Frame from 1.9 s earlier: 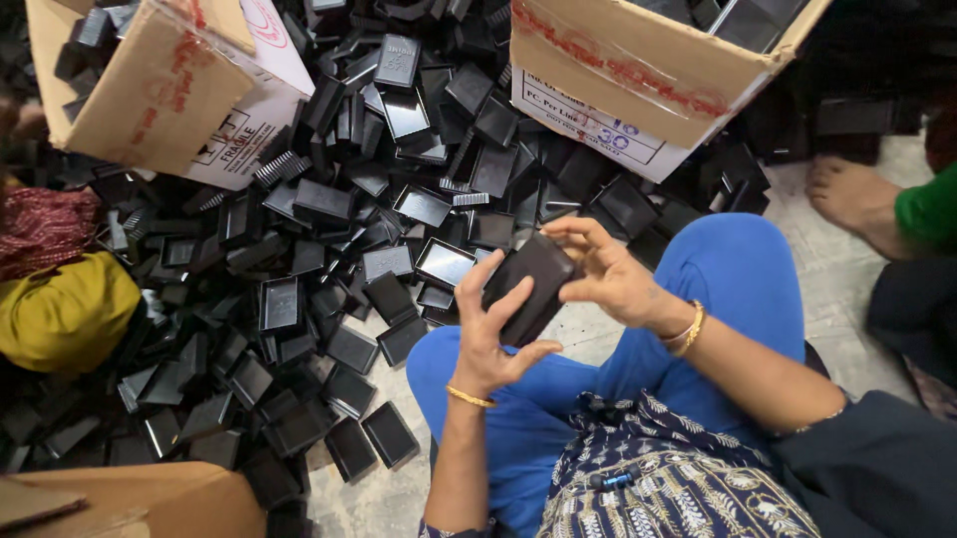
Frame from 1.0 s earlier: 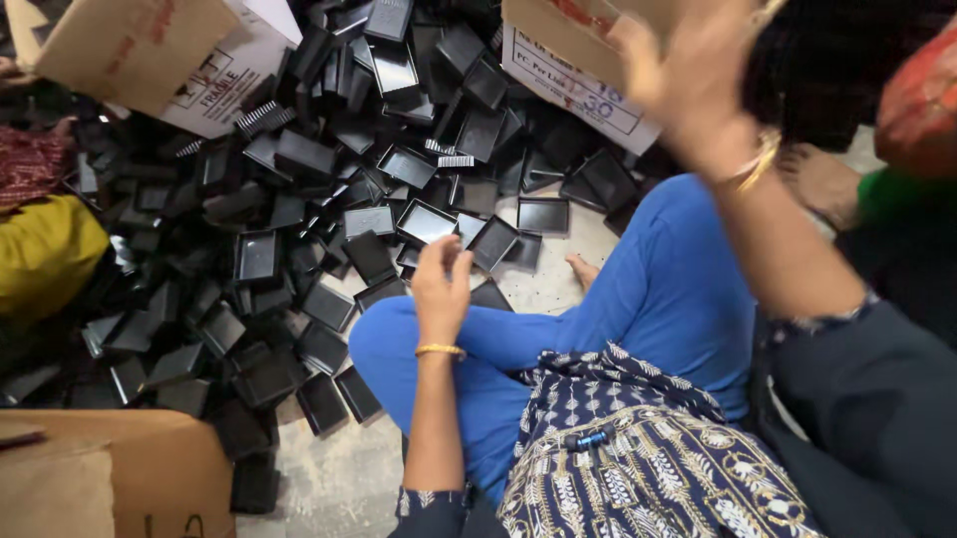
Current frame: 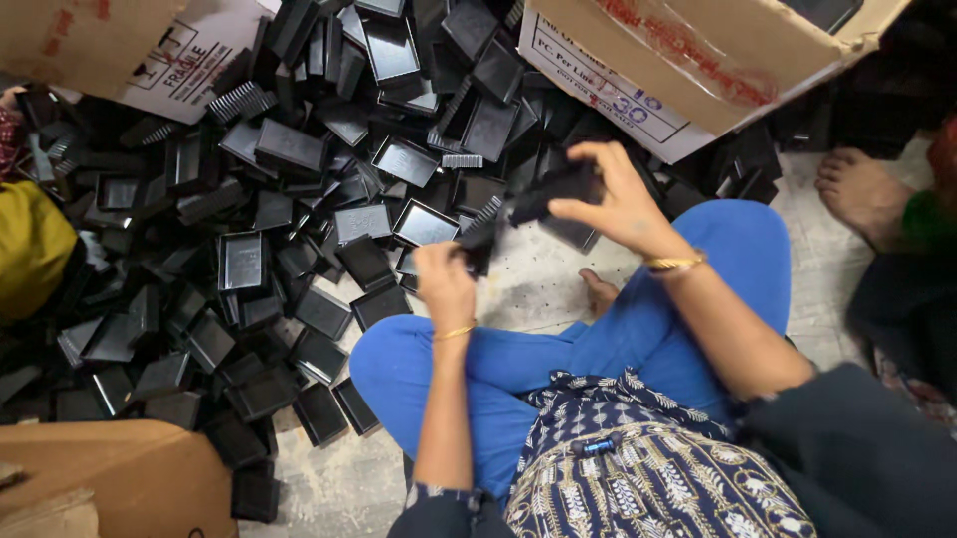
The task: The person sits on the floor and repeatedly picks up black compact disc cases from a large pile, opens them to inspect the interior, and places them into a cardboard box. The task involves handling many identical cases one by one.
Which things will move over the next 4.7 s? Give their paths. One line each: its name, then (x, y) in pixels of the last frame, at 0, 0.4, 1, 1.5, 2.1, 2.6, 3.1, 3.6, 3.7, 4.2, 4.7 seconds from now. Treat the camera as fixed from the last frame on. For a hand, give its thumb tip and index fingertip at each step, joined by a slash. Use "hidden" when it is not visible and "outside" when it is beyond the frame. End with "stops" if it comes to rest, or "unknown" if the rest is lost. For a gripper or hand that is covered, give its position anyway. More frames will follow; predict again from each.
black plastic case: (550, 194) (550, 295) (544, 298) (543, 277) (543, 303) (544, 301) (533, 307) (530, 308) (529, 309) (527, 289) (504, 308)
left hand: (460, 260)/(463, 248) (558, 358)/(540, 274) (564, 340)/(548, 287) (547, 330)/(517, 279) (533, 331)/(507, 297) (525, 314)/(521, 276) (513, 329)/(507, 282) (533, 339)/(533, 298) (535, 339)/(538, 299) (530, 314)/(502, 282) (490, 320)/(471, 287)
right hand: (555, 213)/(567, 162) (557, 291)/(546, 237) (572, 331)/(541, 243) (567, 281)/(550, 232) (565, 324)/(560, 271) (560, 325)/(548, 249) (555, 337)/(537, 253) (542, 338)/(527, 250) (540, 339)/(526, 250) (536, 302)/(538, 234) (546, 314)/(553, 281)

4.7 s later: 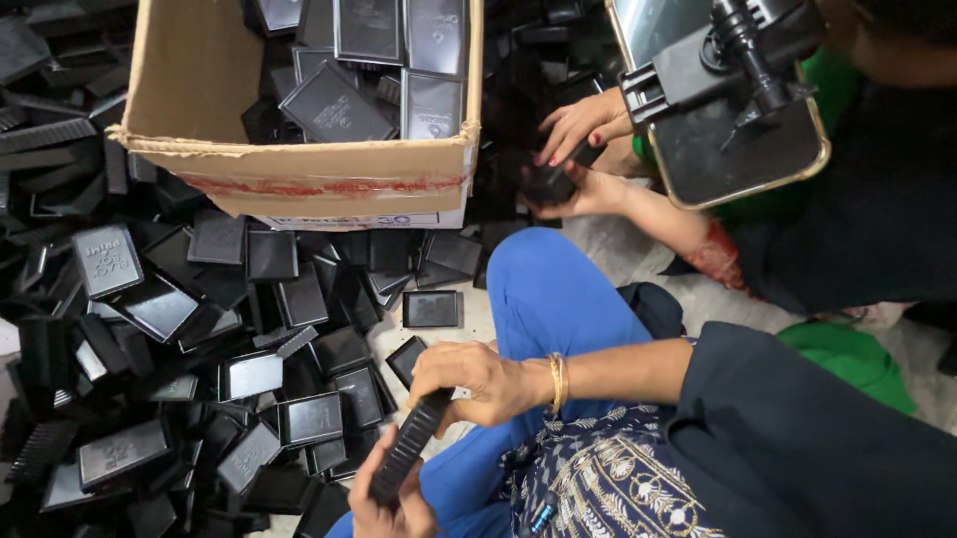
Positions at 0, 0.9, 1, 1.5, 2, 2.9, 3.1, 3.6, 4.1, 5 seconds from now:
black plastic case: hidden hidden hidden hidden hidden (389, 426) (392, 439) (374, 457) (399, 471) (393, 433)
left hand: (412, 457)/(374, 446) (377, 413)/(342, 402) (395, 390)/(354, 377) (448, 387)/(398, 372) (432, 406)/(383, 381) (414, 436)/(367, 409) (381, 442)/(337, 424) (351, 459)/(332, 442) (376, 461)/(361, 448) (417, 419)/(368, 419)
right hand: (438, 434)/(420, 406) (360, 329)/(341, 316) (370, 346)/(347, 330) (386, 359)/(371, 347) (383, 368)/(385, 353) (400, 402)/(399, 377) (396, 405)/(392, 383) (416, 491)/(410, 459) (386, 478)/(356, 465) (366, 429)/(356, 426)

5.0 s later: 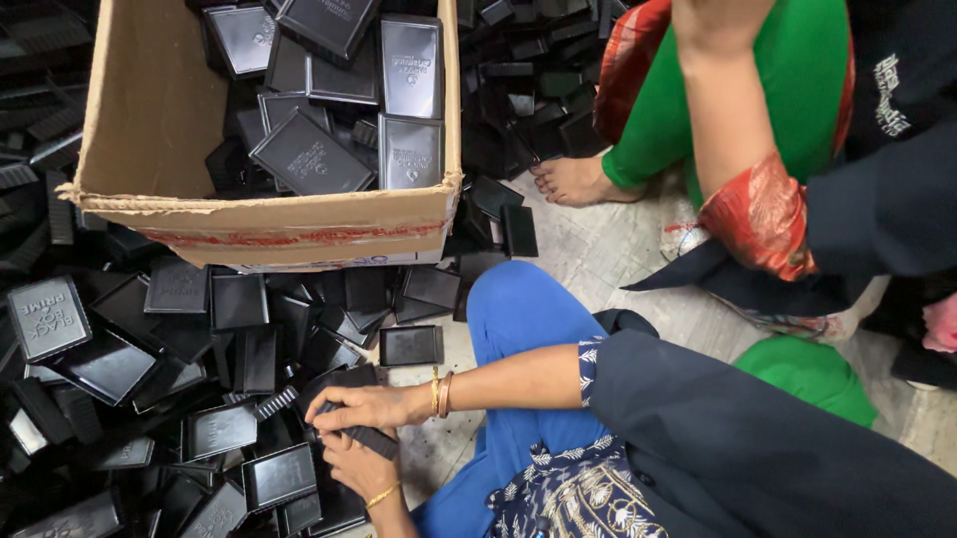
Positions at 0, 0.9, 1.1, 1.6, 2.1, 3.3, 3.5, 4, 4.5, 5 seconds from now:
black plastic case: (359, 432) (357, 431) (359, 433) (345, 387) (346, 353) (308, 458) (304, 457) (294, 444) (307, 451) (299, 456)
left hand: (387, 416)/(330, 420) (356, 430)/(326, 424) (373, 437)/(332, 439) (340, 446)/(301, 447) (359, 431)/(313, 433) (348, 458)/(297, 460) (344, 460)/(284, 471) (314, 457)/(250, 475) (321, 478)/(291, 464) (331, 472)/(279, 465)
right hand: (322, 424)/(311, 424) (324, 423)/(315, 418) (325, 425)/(317, 418) (316, 379)/(306, 371) (321, 321)/(315, 311) (324, 453)/(270, 428) (316, 436)/(274, 411) (316, 435)/(281, 376) (323, 454)/(269, 412) (338, 463)/(269, 416)

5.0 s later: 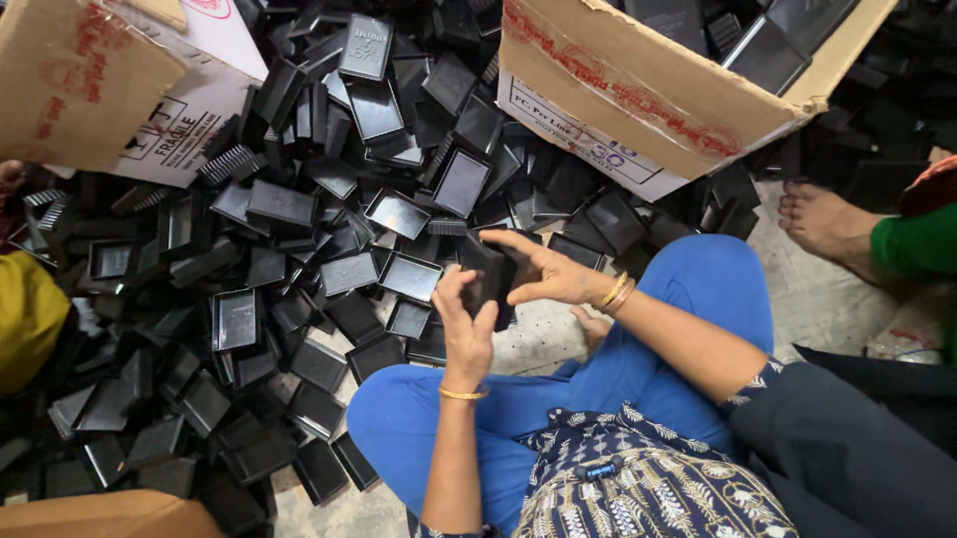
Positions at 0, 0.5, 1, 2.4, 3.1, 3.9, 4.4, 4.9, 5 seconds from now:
black plastic case: (487, 278) (498, 278) (506, 257) hidden hidden hidden hidden hidden hidden
black plastic case: hidden hidden hidden (481, 258) (484, 259) (488, 289) outside stops
left hand: (499, 306)/(474, 273) (512, 314)/(486, 274) (485, 297)/(460, 269) (463, 288)/(449, 263) (494, 286)/(469, 245) (481, 301)/(457, 275) (448, 300)/(419, 282) (461, 299)/(451, 284) (466, 297)/(459, 283)
right hand: (510, 304)/(484, 234) (514, 302)/(492, 230) (556, 238)/(547, 217) (496, 290)/(487, 218) (486, 296)/(504, 242) (512, 286)/(494, 257) (682, 137)/(743, 80) outside outside

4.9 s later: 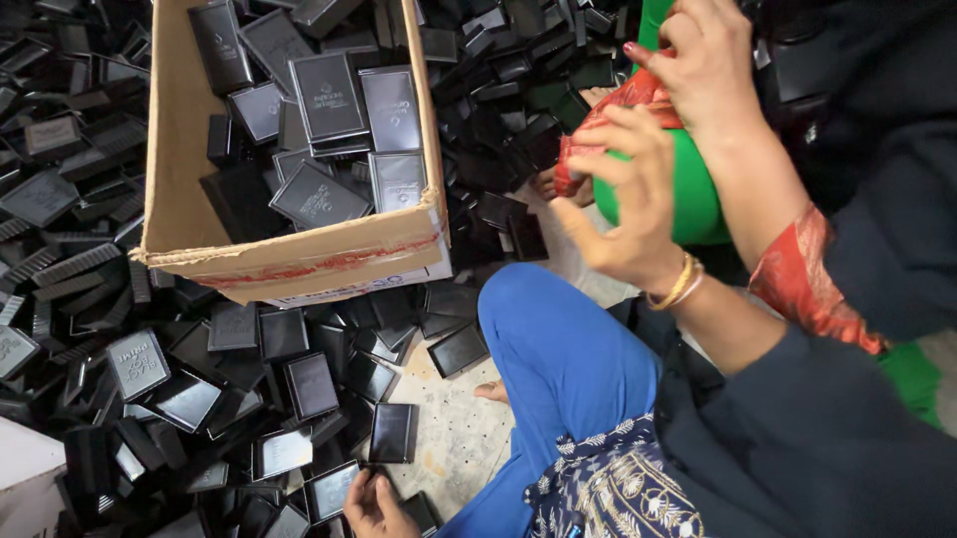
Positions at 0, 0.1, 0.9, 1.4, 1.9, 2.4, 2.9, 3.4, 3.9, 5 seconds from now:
left hand: (379, 481)/(361, 476) (379, 478)/(364, 471) (435, 389)/(426, 377) (429, 415)/(421, 403) (426, 422)/(419, 410) (432, 420)/(423, 409) (429, 428)/(420, 417) (432, 429)/(422, 417) (434, 428)/(425, 416) (399, 448)/(360, 446)
right hand: (555, 205)/(573, 168) (569, 202)/(589, 165) (811, 36)/outside (654, 51)/outside (639, 46)/outside (646, 57)/outside (638, 54)/outside (648, 49)/outside (650, 57)/(681, 5) (410, 371)/(387, 355)

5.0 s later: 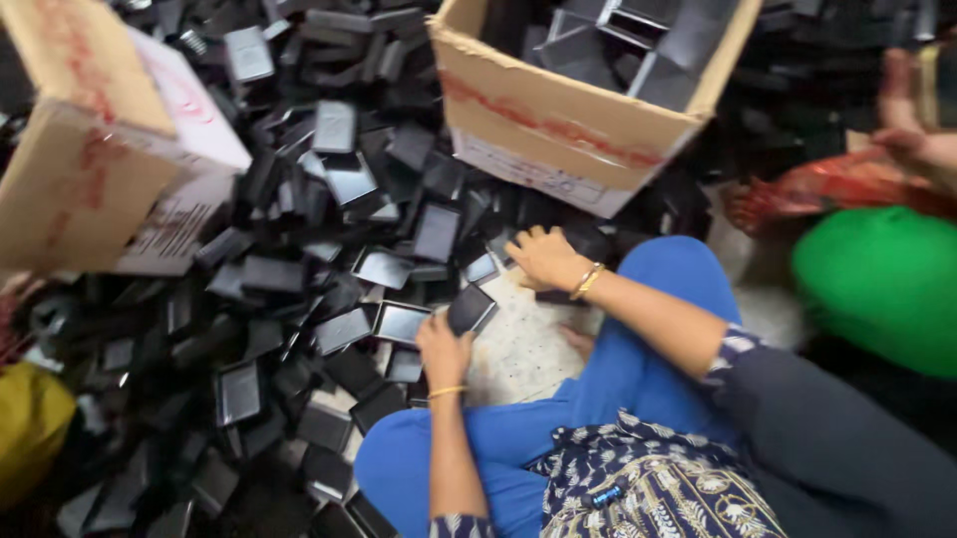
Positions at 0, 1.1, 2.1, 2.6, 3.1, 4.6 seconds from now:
black plastic case: (470, 309) (421, 324) (394, 353) (414, 319) (483, 325) hidden
left hand: (470, 333)/(443, 310) (382, 335)/(382, 319) (350, 360)/(374, 328) (430, 324)/(391, 299) (502, 346)/(475, 306) (449, 337)/(434, 322)
right hand: (526, 278)/(515, 253) (525, 287)/(511, 256) (471, 328)/(461, 298) (494, 316)/(471, 287) (503, 345)/(480, 271) (521, 306)/(502, 282)

